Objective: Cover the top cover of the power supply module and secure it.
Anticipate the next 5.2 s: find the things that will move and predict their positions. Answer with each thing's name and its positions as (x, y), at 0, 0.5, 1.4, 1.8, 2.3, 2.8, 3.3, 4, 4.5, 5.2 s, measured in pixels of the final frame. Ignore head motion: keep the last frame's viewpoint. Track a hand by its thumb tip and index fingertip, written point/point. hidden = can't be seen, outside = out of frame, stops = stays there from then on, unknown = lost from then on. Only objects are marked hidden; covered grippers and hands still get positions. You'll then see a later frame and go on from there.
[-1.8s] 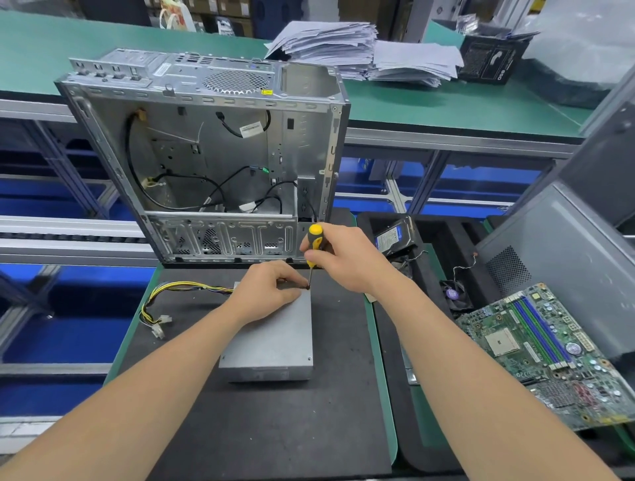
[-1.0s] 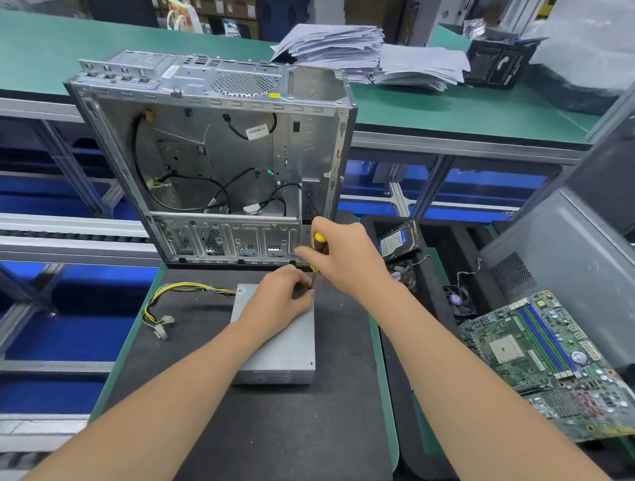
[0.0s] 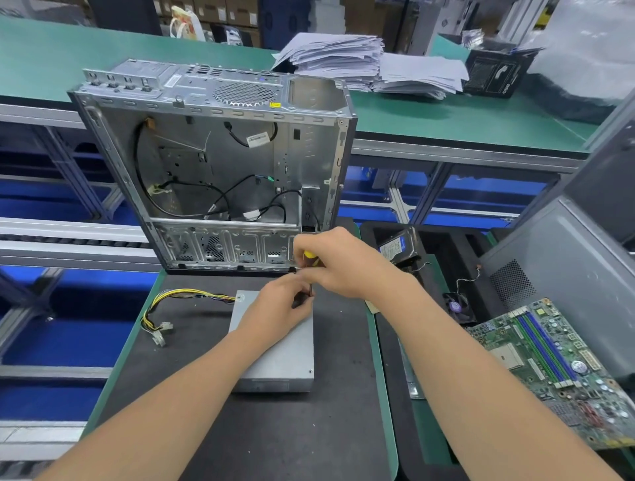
yellow and black screwdriver: (311, 260) (310, 271) (321, 265) (311, 261) (318, 261) (313, 261) (309, 263) (317, 260) (353, 315) (372, 351)
left hand: (308, 300)/(308, 299) (308, 299)/(307, 301) (307, 301)/(310, 297) (307, 302)/(310, 298) (307, 302)/(310, 298) (306, 302)/(309, 298) (307, 301)/(310, 298) (288, 302)/(309, 288) (295, 295)/(317, 291) (355, 328)/(363, 324)
right hand: (302, 274)/(309, 267) (315, 282)/(307, 282) (302, 248)/(325, 251) (300, 266)/(316, 256) (304, 268)/(312, 263) (301, 271)/(309, 262) (311, 275)/(304, 269) (308, 262)/(309, 255) (362, 334)/(357, 330) (436, 332)/(419, 329)

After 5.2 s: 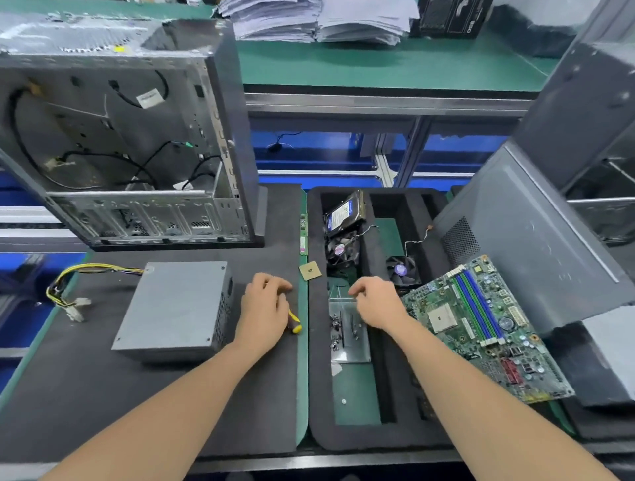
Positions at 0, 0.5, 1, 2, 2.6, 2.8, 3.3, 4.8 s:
left hand: (279, 296)/(288, 291) (271, 300)/(281, 285) (269, 301)/(280, 286) (269, 300)/(280, 287) (269, 301)/(281, 289) (269, 301)/(280, 289) (269, 300)/(280, 288) (241, 267)/(241, 266)
right hand: (366, 295)/(352, 294) (350, 316)/(343, 318) (351, 309)/(341, 312) (353, 320)/(336, 326) (352, 320)/(341, 323) (349, 327)/(342, 327) (351, 323)/(343, 314) (265, 279)/(261, 281)

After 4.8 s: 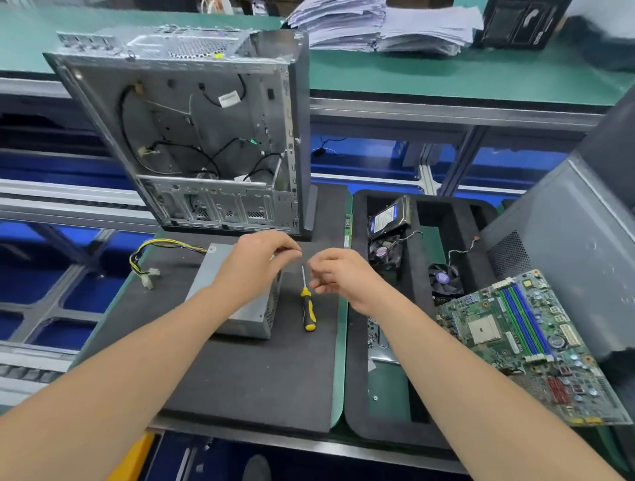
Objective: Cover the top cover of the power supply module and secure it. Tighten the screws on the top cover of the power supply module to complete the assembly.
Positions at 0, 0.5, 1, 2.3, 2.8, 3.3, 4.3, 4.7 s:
yellow and black screwdriver: (308, 301) (305, 281) (260, 215) (189, 206) (196, 204) (197, 204) (186, 203) (187, 204)
left hand: (295, 253)/(294, 252) (218, 240)/(217, 240) (206, 240)/(208, 241) (208, 248)/(209, 243) stops
right hand: (314, 268)/(309, 269) (305, 289)/(316, 287) (263, 215)/(267, 216) (190, 205)/(206, 210) (199, 201)/(213, 211) (202, 196)/(215, 209) (189, 203)/(197, 209) (187, 204)/(201, 209)

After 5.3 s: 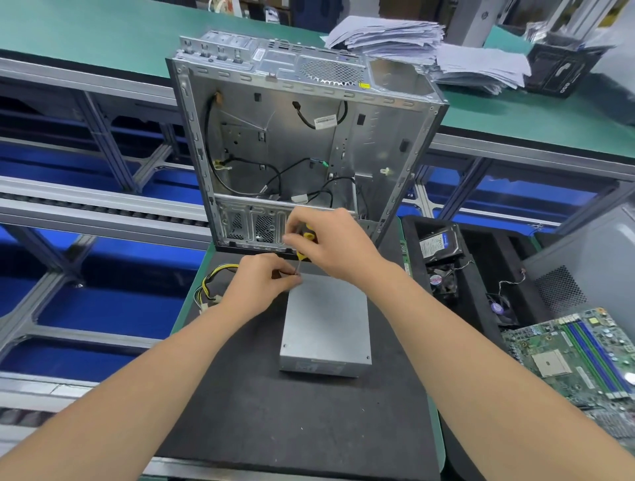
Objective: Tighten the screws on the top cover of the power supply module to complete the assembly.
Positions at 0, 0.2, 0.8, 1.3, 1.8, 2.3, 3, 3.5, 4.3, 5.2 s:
right hand: (287, 236)/(295, 237) (290, 223)/(311, 232) (290, 224)/(319, 232) (283, 237)/(305, 235) (308, 254)/(296, 258) (288, 235)/(307, 230) (292, 236)/(306, 234) (298, 225)/(320, 236) (303, 227)/(321, 238) (300, 252)/(291, 251)

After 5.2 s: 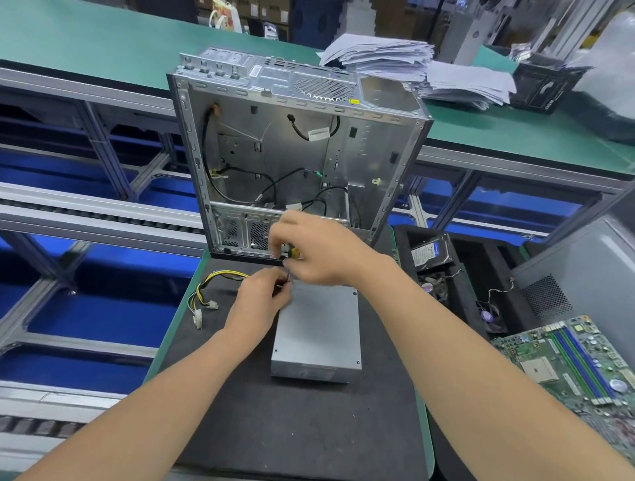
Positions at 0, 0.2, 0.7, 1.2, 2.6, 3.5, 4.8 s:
yellow and black screwdriver: (294, 254) (288, 255) (289, 253) (298, 239) (391, 295) (441, 354) (412, 281)
left hand: (287, 285)/(285, 287) (286, 284)/(284, 287) (287, 286)/(285, 283) (287, 285)/(284, 282) (363, 267)/(365, 268) (381, 343)/(399, 333) (377, 287)/(385, 288)
right hand: (292, 258)/(283, 257) (291, 265)/(283, 261) (291, 258)/(280, 256) (287, 235)/(301, 225) (398, 310)/(388, 299) (446, 365)/(440, 365) (387, 279)/(385, 285)

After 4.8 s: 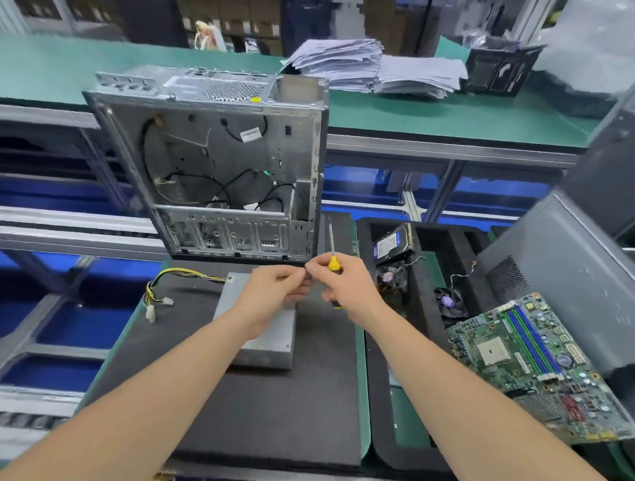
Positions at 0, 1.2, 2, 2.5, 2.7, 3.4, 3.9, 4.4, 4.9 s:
yellow and black screwdriver: (334, 265) (232, 276) (241, 280) (250, 282) (246, 274) (197, 287) (194, 298) (192, 292) (191, 293)
left hand: (303, 273)/(312, 274) (193, 275)/(187, 271) (206, 298)/(195, 294) (208, 299)/(203, 293) (216, 303)/(210, 297) (207, 336)/(206, 331) stops
right hand: (310, 264)/(309, 270) (240, 282)/(227, 276) (245, 280)/(238, 280) (257, 285)/(243, 278) (246, 274)/(246, 269) (189, 293)/(190, 277) (208, 298)/(184, 300) (169, 300)/(188, 288) (171, 300)/(183, 284)

